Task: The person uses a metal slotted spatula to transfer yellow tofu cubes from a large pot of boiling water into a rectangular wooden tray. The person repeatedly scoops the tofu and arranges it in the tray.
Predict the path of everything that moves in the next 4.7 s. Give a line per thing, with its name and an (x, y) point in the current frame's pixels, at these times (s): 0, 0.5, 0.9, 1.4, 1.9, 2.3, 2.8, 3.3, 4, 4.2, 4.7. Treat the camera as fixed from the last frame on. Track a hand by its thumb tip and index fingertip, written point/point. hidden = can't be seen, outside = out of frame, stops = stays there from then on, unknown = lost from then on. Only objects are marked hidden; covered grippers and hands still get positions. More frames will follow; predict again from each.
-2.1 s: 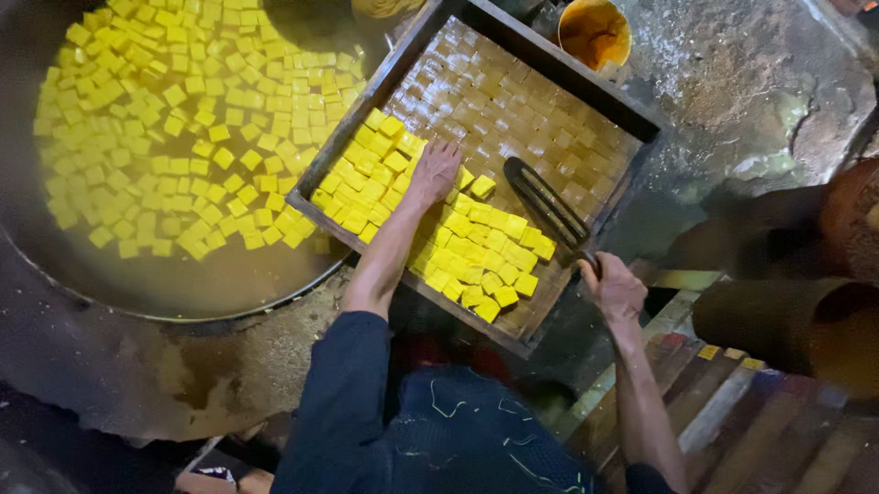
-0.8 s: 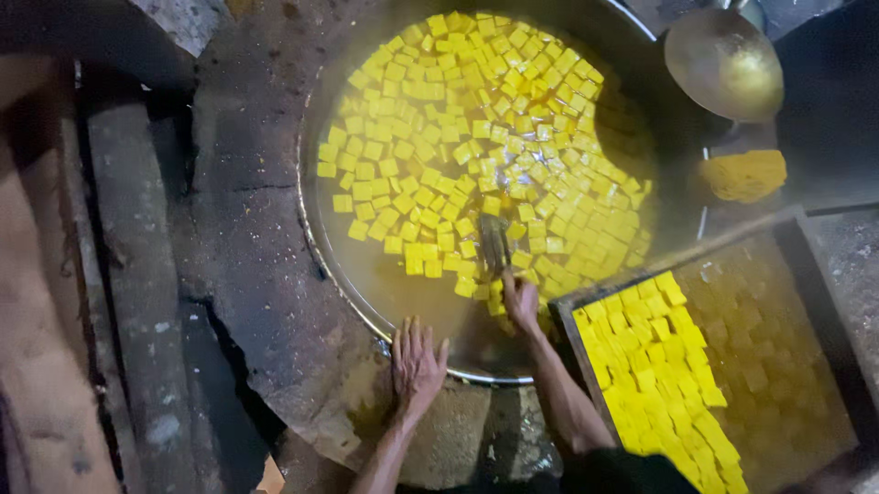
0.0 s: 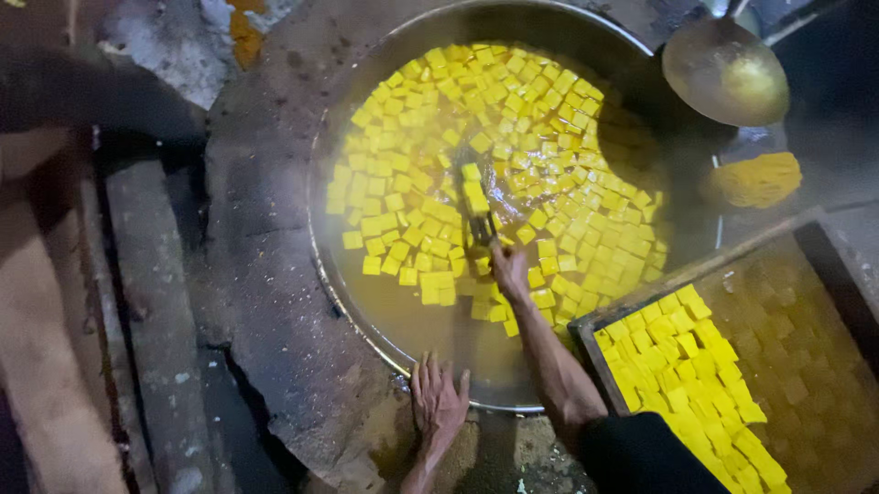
metal slotted spatula: (479, 220) (488, 175) (480, 156) (497, 238) (469, 207) (541, 253) outside outside outside outside (599, 353)
scoop of yellow tofu cubes: (474, 188) (481, 151) (472, 136) (491, 224) (458, 187) (528, 226) outside outside hidden hidden hidden
left hand: (464, 371)/(446, 361) (461, 364)/(440, 353) (453, 360)/(436, 347) (459, 362)/(448, 355) (455, 362)/(445, 353) (433, 371)/(415, 355) (488, 402)/(485, 392) (709, 467)/(716, 453) outside outside/(763, 486) (429, 369)/(413, 349)
right hand: (492, 244)/(490, 258) (488, 201)/(495, 203) (492, 204)/(492, 210) (511, 272)/(514, 278) (478, 237)/(476, 237) (576, 322)/(571, 321) outside outside outside outside (608, 442)/(605, 429)

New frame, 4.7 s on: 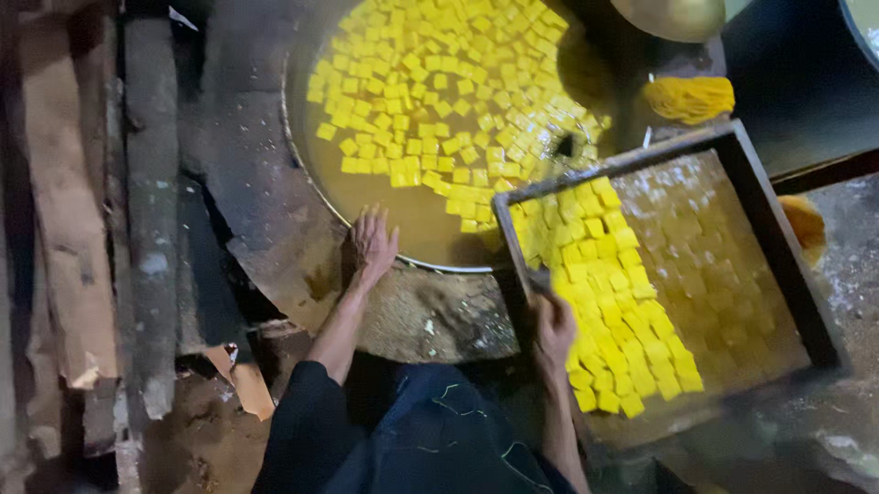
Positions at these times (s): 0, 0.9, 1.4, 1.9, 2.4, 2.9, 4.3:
metal slotted spatula: (549, 226) (429, 94) (452, 144) (467, 82) (472, 131) (462, 151) (450, 112)
scoop of yellow tofu cubes: hidden (430, 65) (455, 146) (471, 63) (468, 119) hidden (453, 80)
left hand: (397, 229)/(386, 209) (392, 246)/(381, 240) (381, 238)/(378, 237) (382, 237)/(375, 242) (380, 235)/(374, 239) (368, 257)/(356, 233) (373, 257)/(355, 235)
right hand: (542, 302)/(543, 295) (434, 124)/(439, 135) (459, 174)/(464, 189) (461, 109)/(465, 119) (466, 160)/(476, 169) (462, 189)/(474, 194) (453, 152)/(457, 158)

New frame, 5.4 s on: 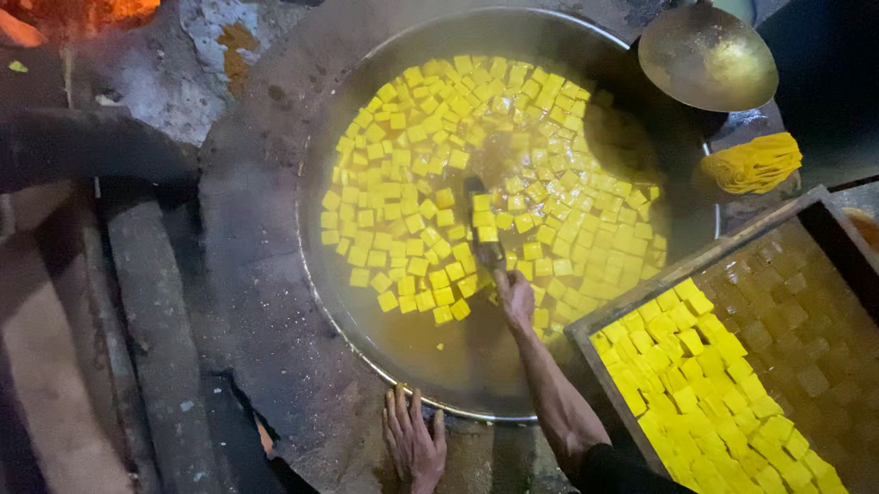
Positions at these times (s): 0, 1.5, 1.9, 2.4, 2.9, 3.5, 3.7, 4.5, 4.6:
metal slotted spatula: (486, 233) (475, 165) (722, 352) (749, 397) (764, 386) (482, 307) (476, 288) (429, 225) (428, 228)
scoop of yellow tofu cubes: (483, 218) (468, 144) (713, 325) (706, 375) hidden hidden hidden hidden hidden
left hand: (437, 413)/(410, 389) (422, 412)/(393, 389) (422, 429)/(400, 409) (501, 478)/(482, 451) (464, 472)/(442, 455) (453, 455)/(424, 428) (455, 465)/(427, 437) (452, 452)/(426, 425) (455, 453)/(428, 426)
right hand: (495, 273)/(504, 278) (498, 226)/(495, 228) (737, 423)/(739, 428) (753, 458)/(770, 453) (788, 457)/(799, 458) (504, 350)/(504, 356) (496, 327)/(508, 333) (447, 244)/(456, 252) (449, 257)/(453, 262)

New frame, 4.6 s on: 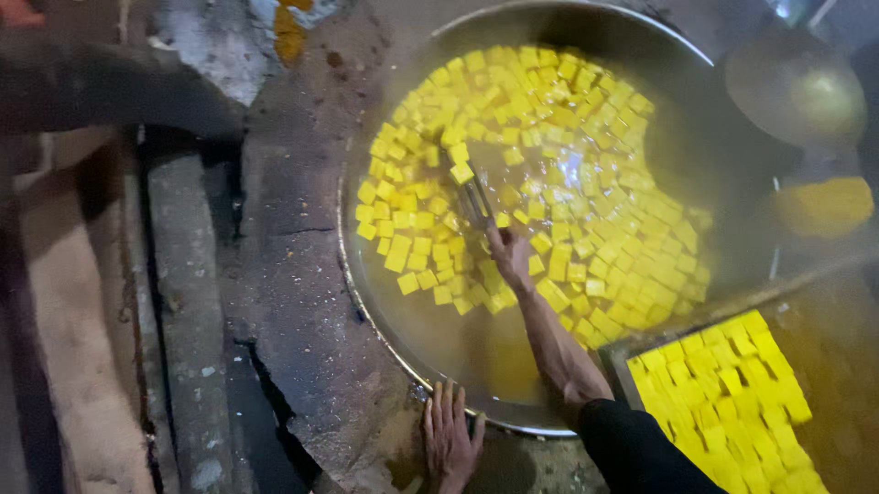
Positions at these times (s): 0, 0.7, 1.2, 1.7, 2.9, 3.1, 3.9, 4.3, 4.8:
metal slotted spatula: (475, 200) (539, 246) (513, 188) (583, 223) outside outside outside (595, 329) (541, 250)
scoop of yellow tofu cubes: (460, 162) (529, 243) (502, 171) (558, 191) outside outside hidden hidden hidden
left hand: (481, 415)/(457, 387) (487, 418)/(463, 390) (486, 414)/(461, 387) (470, 413)/(446, 383) (780, 470)/(806, 450) (782, 464)/(818, 461) outside (514, 403)/(497, 379) (518, 404)/(494, 380)
right hand: (492, 231)/(494, 238) (548, 289)/(552, 298) (529, 219)/(536, 224) (610, 296)/(606, 296) outside outside outside (628, 399)/(619, 406) (555, 279)/(568, 284)

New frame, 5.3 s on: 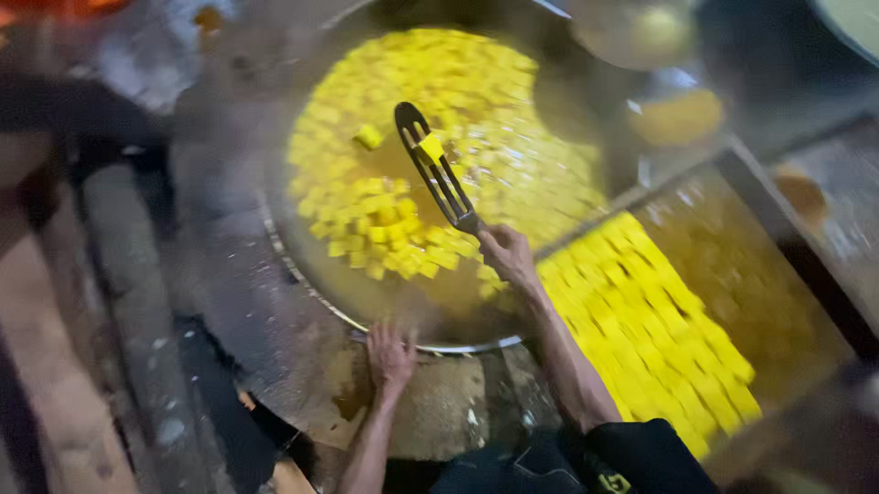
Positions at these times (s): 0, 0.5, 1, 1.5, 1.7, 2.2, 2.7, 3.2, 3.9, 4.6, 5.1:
metal slotted spatula: (439, 176) (796, 396) (857, 465) (866, 486) (775, 389) (399, 231) (379, 184) (693, 335) (851, 468) (578, 279) (423, 231)
yellow tofu cube: (431, 147) (768, 337) (768, 388) hidden hidden hidden hidden hidden hidden hidden hidden
yellow tofu cube: hidden hidden hidden hidden hidden (348, 180) (354, 154) (708, 309) (783, 401) hidden hidden
left hand: (414, 329)/(393, 312) (534, 365)/(530, 353) (744, 376)/(769, 360) (742, 365)/(736, 357) (658, 410)/(664, 401) (377, 339)/(353, 325) (387, 347)/(367, 333) (406, 338)/(391, 326) (747, 399)/(762, 371) (406, 348)/(379, 337) (361, 337)/(335, 326)
right hand: (481, 233)/(480, 237) (791, 463)/(806, 466) outside outside (754, 455)/(741, 453) (432, 263)/(436, 271) (414, 233)/(417, 241) (716, 414)/(707, 414) outside (607, 352)/(602, 348) (443, 264)/(453, 283)

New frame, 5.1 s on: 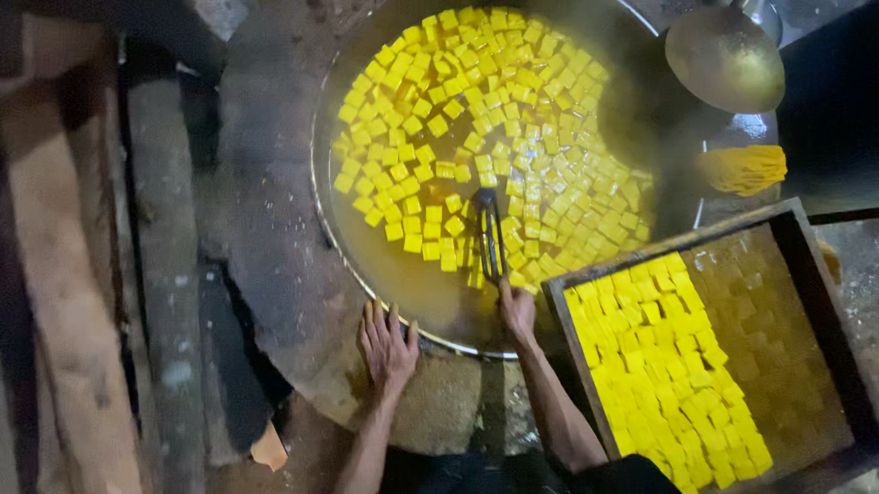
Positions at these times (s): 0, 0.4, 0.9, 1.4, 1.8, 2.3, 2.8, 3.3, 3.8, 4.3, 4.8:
metal slotted spatula: (490, 240) (484, 185) (481, 107) (696, 316) (717, 336) (722, 341) (807, 436) outside outside (694, 351) (478, 201)
rectangular wooden tray: (711, 354) (711, 354) (711, 354) (711, 354) (711, 354) (711, 354) (711, 354) (646, 369) stops
scoop of yellow tofu cubes: hidden (484, 161) (478, 91) (690, 288) (700, 306) (683, 310) (683, 310) (683, 310) hidden hidden hidden
left hand: (412, 321)/(389, 301) (407, 314)/(384, 291) (407, 313)/(386, 292) (472, 336)/(459, 309) (591, 385)/(590, 354) (587, 377)/(587, 351) (656, 362)/(666, 339) (621, 259)/(595, 235) (583, 267)/(572, 261) (458, 285)/(441, 275) (429, 330)/(412, 317)
right hand: (501, 278)/(500, 300) (488, 197)/(489, 217) (495, 158)/(492, 173) (701, 378)/(703, 384) (719, 394)/(730, 396) (714, 397)/(729, 395) (764, 471)/(779, 484) outside outside (684, 416)/(684, 401) (496, 225)/(507, 229)

